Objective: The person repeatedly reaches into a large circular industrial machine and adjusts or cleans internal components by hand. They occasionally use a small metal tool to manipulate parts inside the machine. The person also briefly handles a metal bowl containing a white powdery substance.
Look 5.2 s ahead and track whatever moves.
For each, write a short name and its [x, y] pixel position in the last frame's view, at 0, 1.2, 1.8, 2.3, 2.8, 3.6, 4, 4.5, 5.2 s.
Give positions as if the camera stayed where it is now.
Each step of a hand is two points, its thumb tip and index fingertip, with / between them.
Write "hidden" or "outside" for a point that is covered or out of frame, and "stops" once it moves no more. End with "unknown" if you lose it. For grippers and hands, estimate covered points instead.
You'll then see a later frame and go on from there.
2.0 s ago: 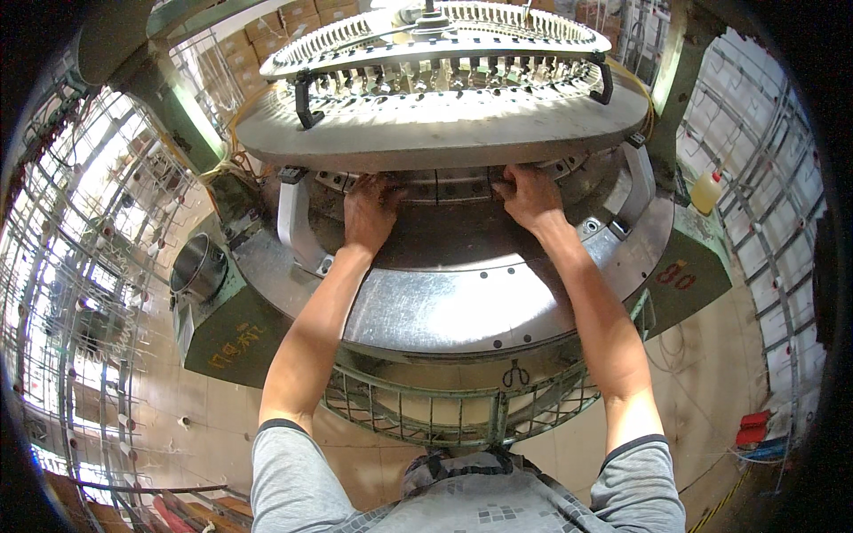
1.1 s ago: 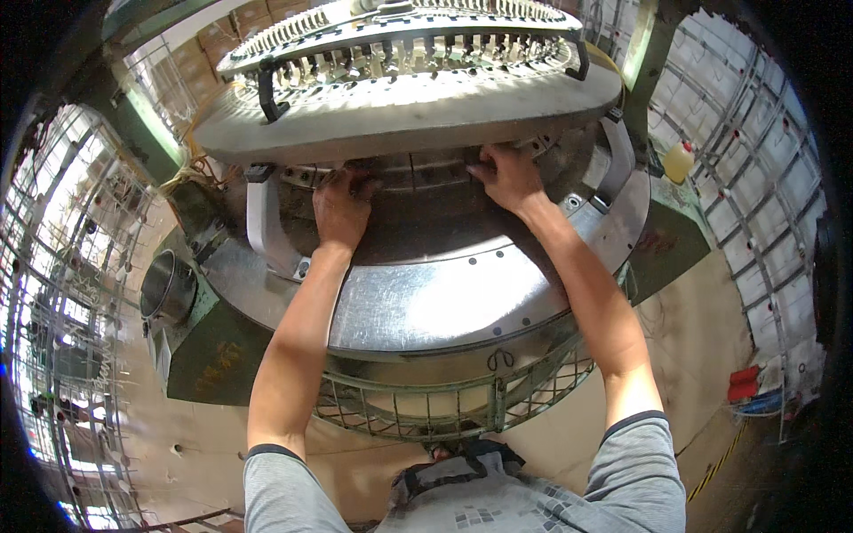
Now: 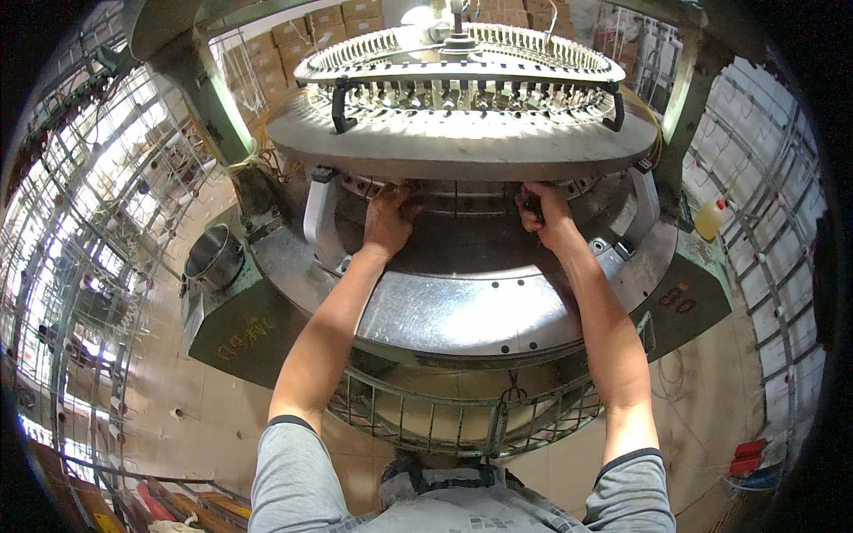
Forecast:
small dark metal tool: hidden hidden [191, 266] [205, 250] [402, 235] hidden hidden hidden hidden
left hand: [420, 204]/[417, 191] [427, 198]/[419, 191] [209, 262]/[200, 257] [215, 246]/[204, 236] [397, 251]/[403, 231] [444, 209]/[451, 194] [445, 208]/[448, 197] [445, 209]/[453, 195] [441, 211]/[455, 194]
right hand: [523, 181]/[522, 188] [491, 207]/[501, 193] [500, 204]/[508, 184] [499, 208]/[516, 194] [487, 226]/[508, 235] [493, 198]/[512, 193] [494, 208]/[506, 192] stops

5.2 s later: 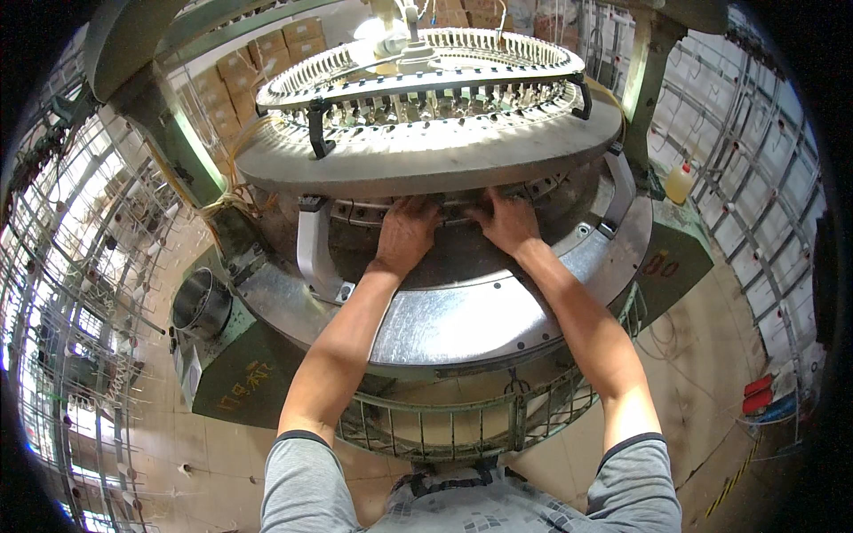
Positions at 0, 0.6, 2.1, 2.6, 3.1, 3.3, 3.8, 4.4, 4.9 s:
right hand: [476, 209]/[484, 196] [472, 215]/[481, 196] [478, 204]/[474, 202] [455, 216]/[458, 199] [449, 219]/[452, 201] [456, 219]/[457, 201] [448, 220]/[452, 204] [454, 217]/[457, 196] [450, 221]/[453, 209]

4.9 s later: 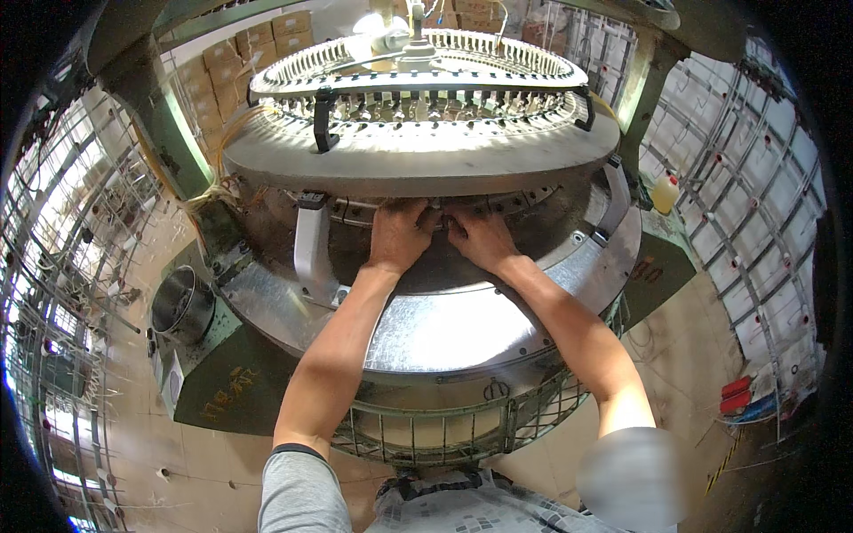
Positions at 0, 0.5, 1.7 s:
left hand: [437, 213]/[431, 198] [447, 216]/[441, 206] [178, 306]/[164, 294]
right hand: [446, 224]/[450, 212] [451, 222]/[457, 202] [463, 215]/[466, 201]

